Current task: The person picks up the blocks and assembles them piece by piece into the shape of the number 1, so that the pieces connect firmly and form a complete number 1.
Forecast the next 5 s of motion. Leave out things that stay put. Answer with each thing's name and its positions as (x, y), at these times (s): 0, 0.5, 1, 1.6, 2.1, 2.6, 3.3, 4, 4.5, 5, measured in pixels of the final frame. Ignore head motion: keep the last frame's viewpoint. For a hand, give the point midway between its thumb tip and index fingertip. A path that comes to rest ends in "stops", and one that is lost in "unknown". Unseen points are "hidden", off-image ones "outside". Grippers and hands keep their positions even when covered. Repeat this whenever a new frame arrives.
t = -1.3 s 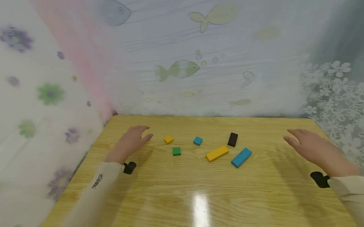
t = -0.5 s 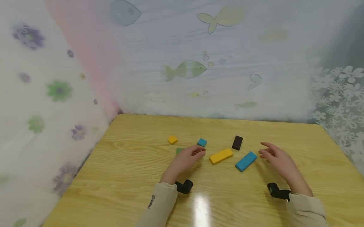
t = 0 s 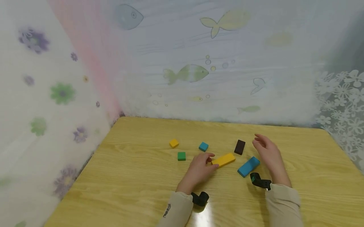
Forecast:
long yellow block: (224, 160) (223, 160) (224, 163) (224, 165) (224, 166) (222, 173) (216, 175) (216, 175) (217, 179) (218, 178)
dark brown block: (240, 147) (240, 147) (239, 147) (238, 147) (236, 150) (237, 153) (232, 155) (231, 157) (230, 157) (222, 162)
left hand: (215, 159) (218, 162) (217, 164) (215, 165) (217, 166) (214, 172) (209, 175) (209, 175) (210, 178) (211, 178)
right hand: (252, 136) (243, 138) (238, 144) (235, 147) (234, 148) (235, 151) (230, 152) (226, 152) (227, 152) (218, 159)

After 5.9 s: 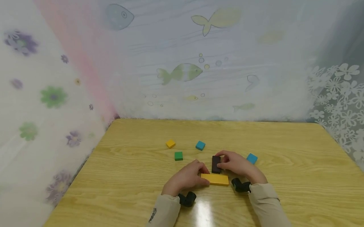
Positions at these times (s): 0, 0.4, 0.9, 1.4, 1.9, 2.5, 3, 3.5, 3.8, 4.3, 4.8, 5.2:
long yellow block: (215, 180) (216, 182) (216, 185) (217, 186) (216, 187) stops
dark brown block: (216, 165) (216, 168) (216, 171) (216, 172) (216, 173) stops
left hand: (208, 179) (208, 182) (209, 184) (208, 185) stops
right hand: (214, 160) (214, 163) (213, 165) (214, 166) (214, 167) (214, 168) (214, 168) (215, 167) (215, 167) (215, 163) (221, 155) (227, 153)

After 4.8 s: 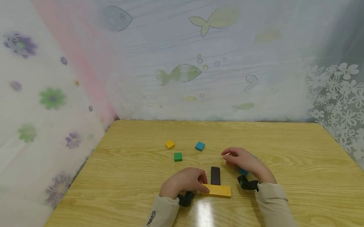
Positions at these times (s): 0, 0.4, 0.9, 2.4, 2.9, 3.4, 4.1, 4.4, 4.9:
long blue block: (243, 170) (243, 170) (243, 170) (247, 166) (245, 165) (244, 164) (240, 163) (238, 162) (234, 161)
right hand: (221, 156) (226, 153) (238, 150) (244, 156) (239, 156) (236, 155) (233, 156) (231, 155) (229, 152)

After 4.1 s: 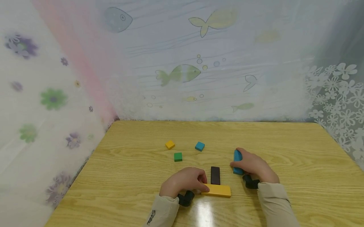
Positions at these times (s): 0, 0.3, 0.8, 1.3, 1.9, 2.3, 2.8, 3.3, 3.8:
long blue block: (238, 161) (236, 161) (234, 159) (229, 157) (227, 154) stops
right hand: (232, 156) (231, 155) (229, 151) (224, 149) stops

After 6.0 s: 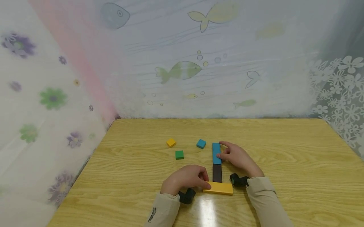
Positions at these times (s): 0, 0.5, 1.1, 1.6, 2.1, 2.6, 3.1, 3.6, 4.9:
right hand: (216, 148) (215, 149) (215, 150) (215, 150) (215, 151) (215, 151) (215, 152) (215, 150) (219, 139)

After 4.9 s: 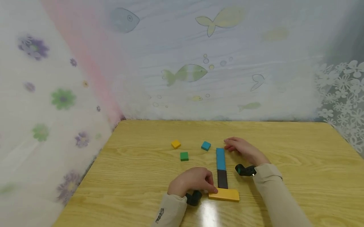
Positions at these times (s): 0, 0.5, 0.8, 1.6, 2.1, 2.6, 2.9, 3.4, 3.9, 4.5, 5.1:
small blue square block: (206, 146) (206, 146) (206, 146) (205, 146) (205, 146) (204, 144) (209, 141) (216, 140) (219, 141) stops
right hand: (223, 141) (218, 138) (212, 139) (204, 144) (202, 146) (202, 144) (207, 140) (215, 139) (217, 139) (220, 139) (220, 141)

